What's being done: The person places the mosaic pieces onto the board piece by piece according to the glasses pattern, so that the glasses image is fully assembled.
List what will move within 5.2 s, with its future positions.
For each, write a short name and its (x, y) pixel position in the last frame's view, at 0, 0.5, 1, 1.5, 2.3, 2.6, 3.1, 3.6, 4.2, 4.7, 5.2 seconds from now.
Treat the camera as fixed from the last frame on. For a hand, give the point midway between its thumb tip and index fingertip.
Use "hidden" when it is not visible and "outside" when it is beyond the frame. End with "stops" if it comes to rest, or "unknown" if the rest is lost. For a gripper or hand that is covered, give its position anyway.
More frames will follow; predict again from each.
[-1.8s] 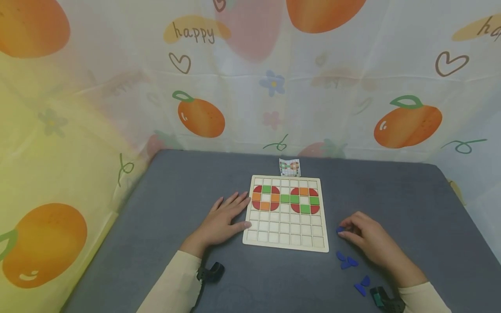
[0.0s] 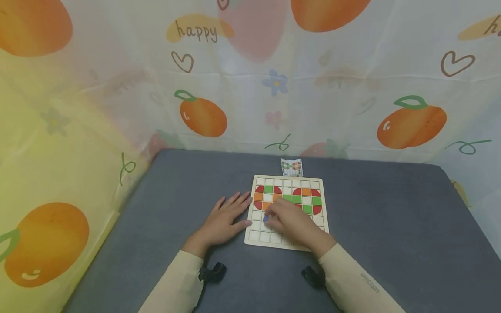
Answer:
blue semicircle mosaic piece: (344, 258) (344, 258) (344, 258) (344, 258) (344, 258) (344, 258) (344, 258) (344, 258) (342, 252) (345, 242) (345, 241)
right hand: (261, 218) (254, 213) (253, 215) (254, 215) (281, 193) (301, 193) (332, 206) (336, 233) (333, 249) (338, 242) (340, 241)

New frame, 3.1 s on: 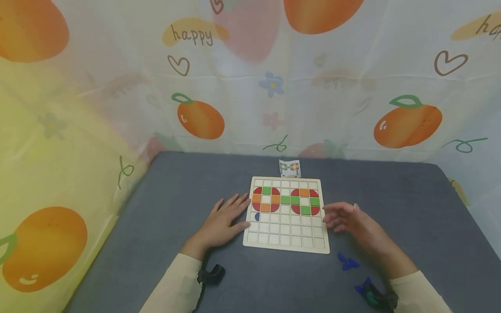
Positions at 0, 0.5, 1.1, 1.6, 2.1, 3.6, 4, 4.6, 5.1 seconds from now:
blue semicircle mosaic piece: (343, 258) (343, 258) (341, 252) (343, 242) (343, 241) (341, 232) (337, 230) (313, 221) (285, 219)
right hand: (329, 206) (334, 233) (331, 249) (336, 242) (338, 241) (336, 232) (331, 232) (309, 223) (283, 221)

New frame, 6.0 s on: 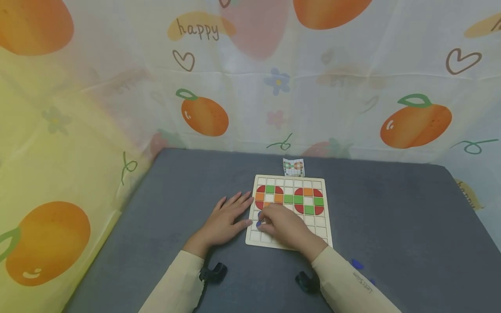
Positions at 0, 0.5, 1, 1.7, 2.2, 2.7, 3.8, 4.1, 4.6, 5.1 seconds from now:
blue semicircle mosaic piece: (350, 268) (350, 268) (350, 268) (350, 268) (350, 268) (350, 268) (350, 268) (350, 268) (351, 255) (351, 243)
right hand: (254, 224) (253, 225) (254, 224) (270, 201) (298, 194) (327, 201) (339, 254) (339, 258) (338, 249) (340, 234)

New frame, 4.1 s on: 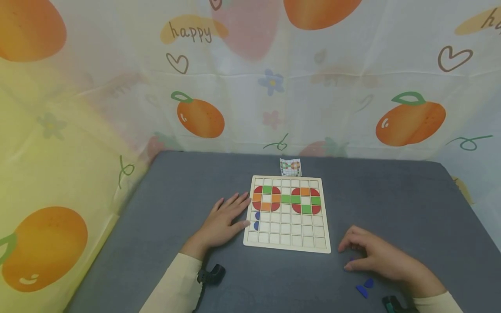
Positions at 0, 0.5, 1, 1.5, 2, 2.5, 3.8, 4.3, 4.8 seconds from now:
blue semicircle mosaic piece: (347, 268) (347, 254) (347, 242) (348, 230) (336, 230) (312, 232) (263, 236) stops
right hand: (336, 258) (335, 248) (337, 233) (338, 231) (328, 230) (304, 235) (259, 237) (259, 237) (257, 227)

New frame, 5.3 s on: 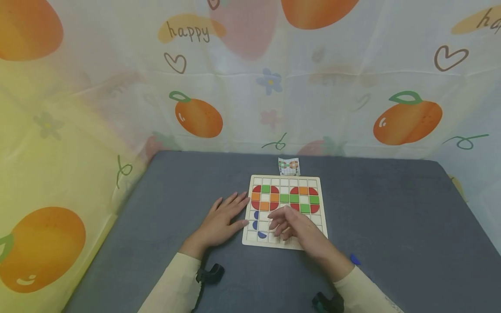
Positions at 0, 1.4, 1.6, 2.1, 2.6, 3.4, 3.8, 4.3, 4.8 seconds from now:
blue semicircle mosaic piece: (355, 259) (355, 259) (355, 259) (355, 259) (352, 262) (351, 259) (350, 245) (341, 232) (325, 221)
right hand: (271, 212) (352, 213) (355, 218) (349, 245) (346, 259) (345, 257) (342, 243) (333, 232) (319, 221)

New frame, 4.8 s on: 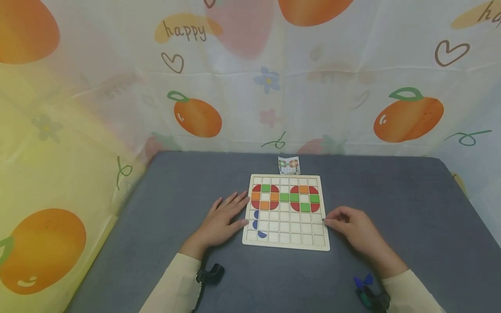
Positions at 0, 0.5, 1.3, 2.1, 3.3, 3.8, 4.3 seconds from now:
blue semicircle mosaic piece: (325, 220) (317, 217) hidden (314, 218) stops
right hand: (320, 220) (312, 215) (312, 216) (312, 216) (340, 208) (338, 236) (341, 265)

